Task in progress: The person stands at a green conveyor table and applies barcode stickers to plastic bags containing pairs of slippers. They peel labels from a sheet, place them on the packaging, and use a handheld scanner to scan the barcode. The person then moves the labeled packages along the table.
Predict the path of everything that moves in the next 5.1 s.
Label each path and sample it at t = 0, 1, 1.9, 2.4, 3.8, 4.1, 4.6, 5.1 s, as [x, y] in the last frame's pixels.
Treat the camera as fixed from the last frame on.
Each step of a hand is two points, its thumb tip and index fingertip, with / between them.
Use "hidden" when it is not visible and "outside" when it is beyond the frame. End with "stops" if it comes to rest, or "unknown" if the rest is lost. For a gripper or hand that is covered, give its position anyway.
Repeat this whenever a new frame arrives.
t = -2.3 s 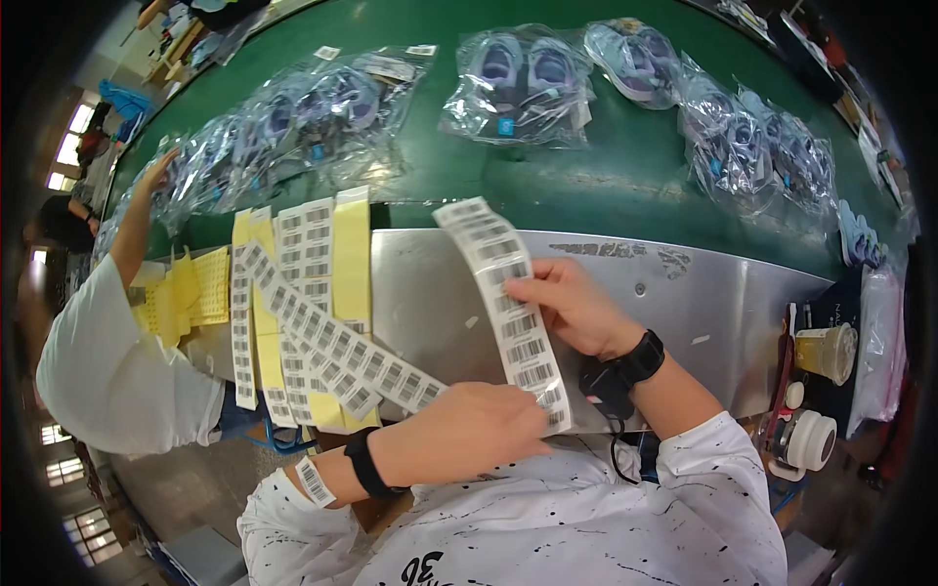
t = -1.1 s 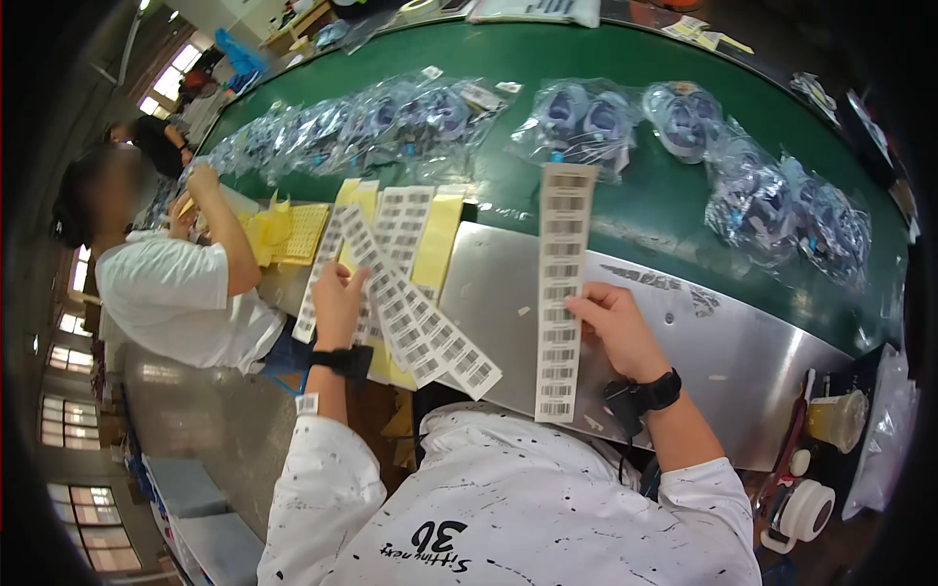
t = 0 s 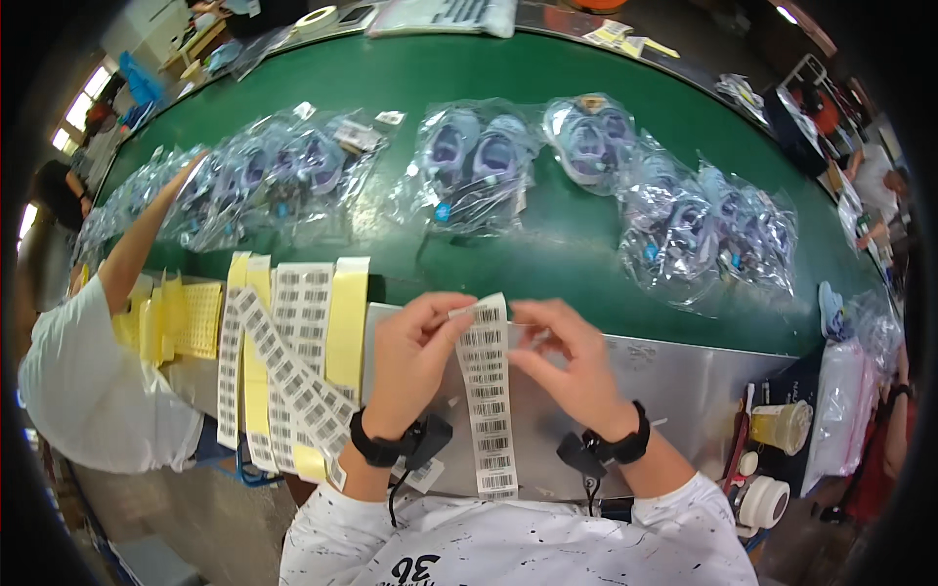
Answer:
barcode label strip: [488, 396] [499, 385] [498, 388] [495, 380] [486, 388] [496, 393] [503, 394] [525, 384]
bagged pair of blue slippers: [472, 164] [472, 164] [396, 147] [352, 127] stops
small barcode sticker: [488, 308] [499, 112] [351, 29] [400, 29] [381, 50] stops
small barcode sticker: hidden hidden hidden hidden hidden hidden [492, 298] [513, 74]
left hand: [462, 319]/[465, 299] [483, 318]/[475, 285] [505, 341]/[502, 312] [503, 334]/[499, 307] [471, 313]/[473, 294] [475, 314]/[481, 296] [490, 326]/[494, 305] [503, 318]/[498, 291]
right hand: [517, 339]/[518, 327] [534, 159]/[535, 158] [421, 107]/[424, 104] [445, 57]/[447, 62] [535, 200]/[538, 172] [554, 253]/[550, 232] [512, 315]/[516, 304] [526, 93]/[527, 92]

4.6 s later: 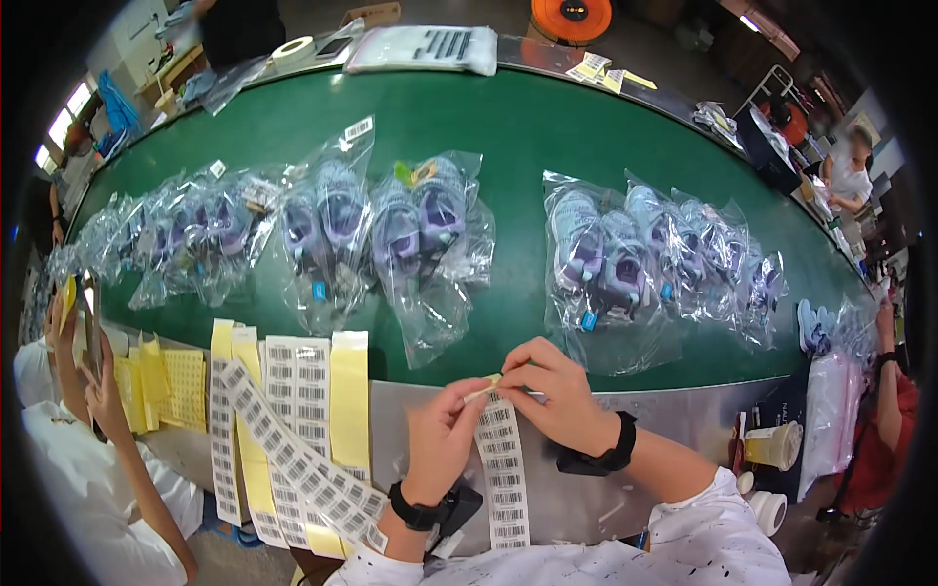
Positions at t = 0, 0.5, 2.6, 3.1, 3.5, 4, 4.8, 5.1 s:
barcode label strip: [503, 466] [521, 451] [538, 450] [547, 454] [545, 463] [545, 446] [560, 445] [566, 443]
bagged pair of blue slippers: [671, 249] [671, 249] [671, 249] [671, 249] [671, 249] [671, 249] [671, 249] [611, 213]
small barcode sticker: [491, 390] [498, 143] [405, 143] stops
small barcode sticker: hidden hidden hidden [521, 388] [520, 398] [532, 239] [499, 184] [499, 178]
left hand: [483, 401]/[485, 379] [494, 391]/[486, 362] [503, 395]/[500, 372] [518, 401]/[516, 377] [521, 408]/[521, 387] [520, 405]/[506, 367] [529, 396]/[511, 359] [537, 401]/[525, 363]
right hand: [505, 393]/[509, 382] [507, 148]/[508, 146] [528, 197]/[525, 166] [551, 381]/[546, 369] [542, 387]/[543, 382] [562, 239]/[560, 242] [512, 172]/[527, 168] [609, 212]/[608, 188]

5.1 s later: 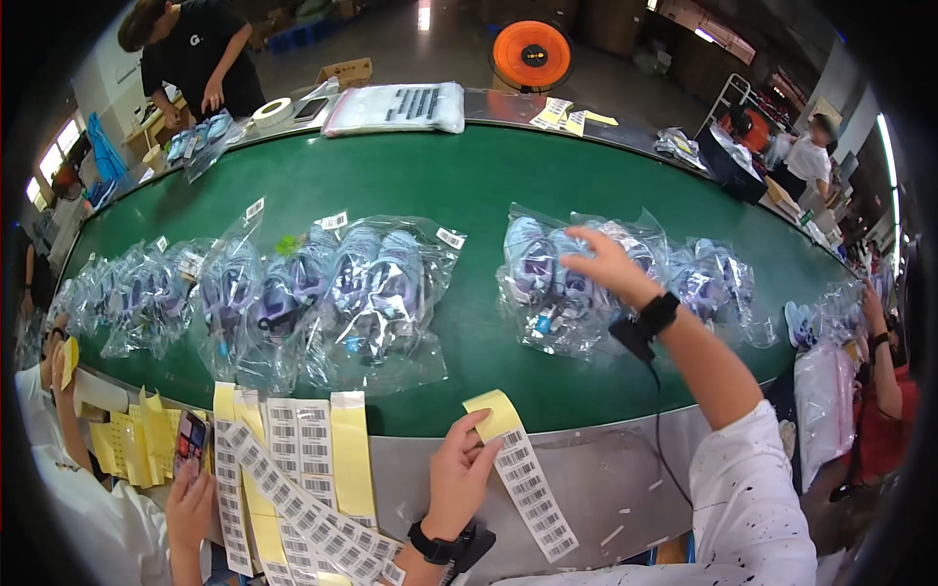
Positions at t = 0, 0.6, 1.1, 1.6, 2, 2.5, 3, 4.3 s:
barcode label strip: [528, 481] [516, 485] [539, 477] [538, 471] [540, 470] [542, 467] [570, 479] [578, 474]
bagged pair of blue slippers: [550, 271] [482, 287] stops
bagged pair of blue slippers: [630, 252] [630, 252] [630, 252] [630, 252] [630, 252] [630, 252] [539, 286] [498, 287]
small barcode sticker: hidden hidden [504, 434] [513, 237] [506, 241] [498, 238] hidden hidden
left hand: [496, 445]/[483, 412] [477, 440]/[471, 418] [497, 445]/[481, 412] [505, 445]/[486, 412] [509, 444]/[490, 411] [511, 438]/[492, 404] [547, 446]/[533, 407] [558, 440]/[558, 426]
right hand: [556, 260]/[556, 235] [484, 353]/[479, 336] [519, 425]/[521, 421] [518, 233]/[524, 234] [520, 236]/[527, 230] [534, 234]/[529, 214] [535, 281]/[553, 255] [586, 429]/[586, 421]

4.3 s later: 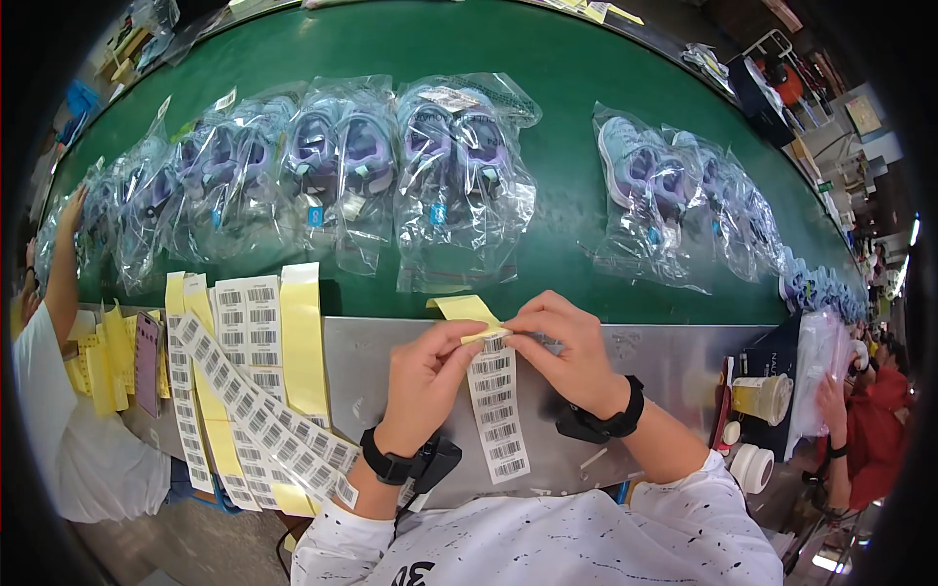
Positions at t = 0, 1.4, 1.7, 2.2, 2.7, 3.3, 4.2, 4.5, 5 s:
barcode label strip: [495, 396] [497, 395] [496, 400] [517, 393] [517, 384] [517, 390] [520, 391] [522, 391] [531, 375]
bagged pair of blue slippers: [645, 176] [645, 176] [645, 176] [645, 176] [645, 176] [645, 176] [645, 176] [645, 176] [560, 151]
small barcode sticker: [487, 335] [485, 331] [490, 333] [493, 340] outside [444, 27] [424, 60] [369, 48] [369, 48]
left hand: [476, 346]/[479, 328] [489, 345]/[491, 324] [495, 348]/[495, 328] [497, 357]/[488, 313] [496, 351]/[483, 309] [502, 351]/[490, 313] [505, 352]/[492, 314] [505, 348]/[495, 310] [506, 346]/[504, 311]
right hand: [514, 339]/[514, 328] [519, 335]/[516, 323] [522, 332]/[521, 323] [525, 341]/[531, 332] [461, 90]/[501, 46] [465, 59]/[469, 60] [439, 84]/[447, 84] [466, 79]/[488, 68] [587, 163]/[594, 140]

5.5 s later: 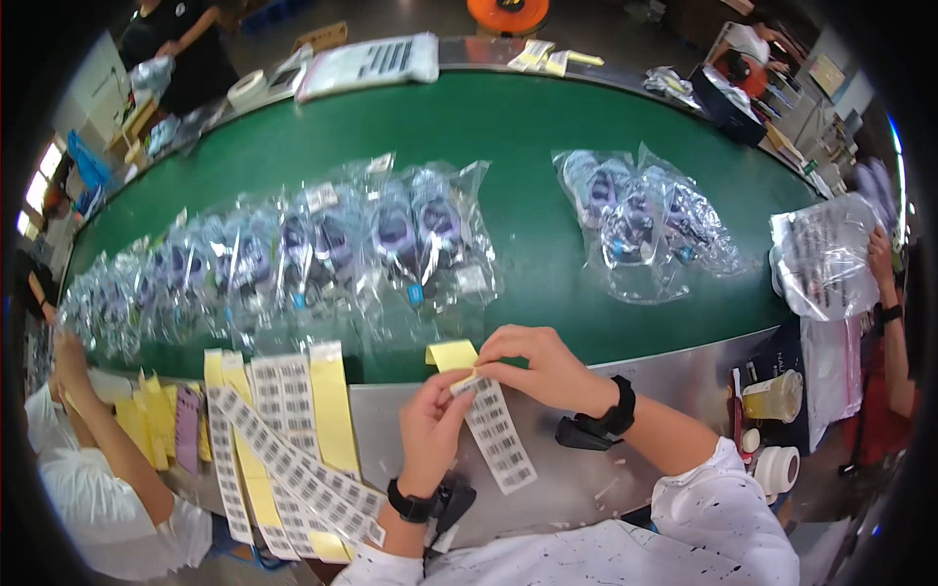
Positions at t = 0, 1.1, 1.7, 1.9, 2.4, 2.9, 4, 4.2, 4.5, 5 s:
barcode label strip: [492, 425] [492, 425] [506, 419] [506, 417] [507, 417] [513, 418] [511, 429] [519, 431] [521, 426] [512, 423]
bagged pair of blue slippers: [416, 227] [416, 227] [376, 233] [359, 224] stops
small barcode sticker: [466, 384] [474, 371] [487, 160] [491, 136] [424, 164] [443, 167] hidden hidden hidden hidden
small barcode sticker: hidden hidden hidden hidden hidden hidden [484, 385] [492, 390] [495, 381] [506, 380]
left hand: [472, 395]/[469, 373] [476, 401]/[461, 365] [485, 396]/[467, 364] [485, 395]/[469, 363] [485, 394]/[469, 363] [486, 395]/[469, 360] [483, 394]/[483, 377] [492, 395]/[493, 381] [491, 394]/[489, 376] [508, 388]/[504, 366]
right hand: [489, 367]/[484, 356] [501, 342]/[504, 341] [463, 204]/[484, 172] [480, 166]/[496, 150] [433, 160]/[440, 158] [441, 164]/[452, 146] [511, 381]/[507, 373] [524, 386]/[523, 378] [529, 385]/[528, 376] [536, 378]/[527, 368]

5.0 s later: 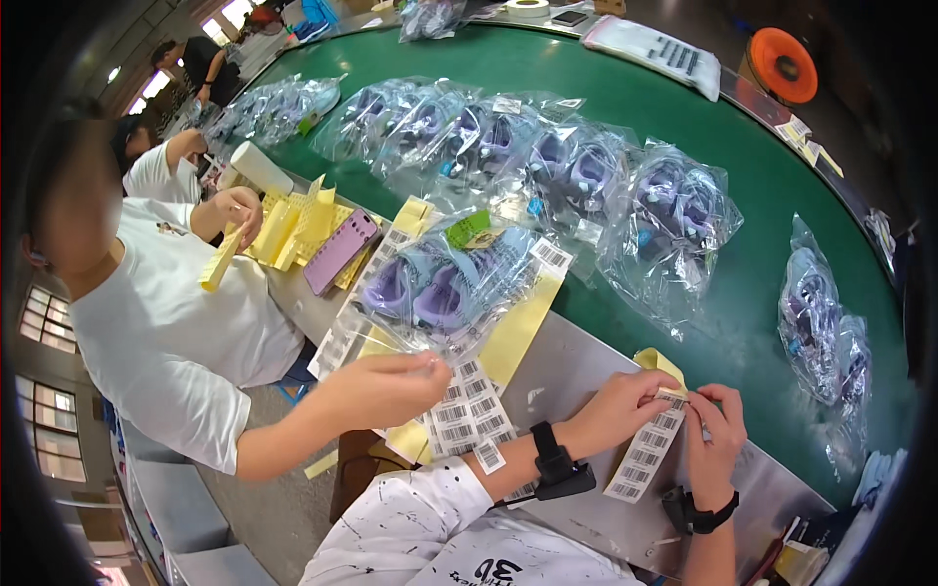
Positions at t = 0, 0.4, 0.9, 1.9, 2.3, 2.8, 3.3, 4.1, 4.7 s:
barcode label strip: [649, 437] [655, 443] [654, 451] [662, 451] [660, 434] [654, 446] [659, 446] [669, 421] [668, 405]
bagged pair of blue slippers: [677, 205] [677, 205] [677, 205] [677, 205] [677, 205] [616, 191] [609, 176] stops
bagged pair of blue slippers: [809, 315] [809, 315] [809, 315] [809, 315] [809, 315] [809, 315] [809, 315] [809, 315] [682, 243]
small barcode sticker: [671, 396] [682, 395] [679, 405] [685, 413] [707, 285] [706, 184] [730, 170] [684, 159] [684, 159]
left hand: [668, 403]/[676, 383] [677, 404]/[682, 381] [678, 414]/[681, 400] [677, 421]/[685, 391] [666, 420]/[671, 385] [656, 429]/[659, 403] [657, 430]/[663, 403] [666, 415]/[674, 375] [674, 391]/[681, 367]
right hand: [694, 410]/[695, 396] [699, 417]/[699, 402] [696, 417]/[697, 406] [700, 420]/[703, 418] [774, 304]/[767, 297] [678, 184]/[704, 188] [728, 174]/[734, 172] [734, 179]/[727, 159] [742, 266]/[747, 244]

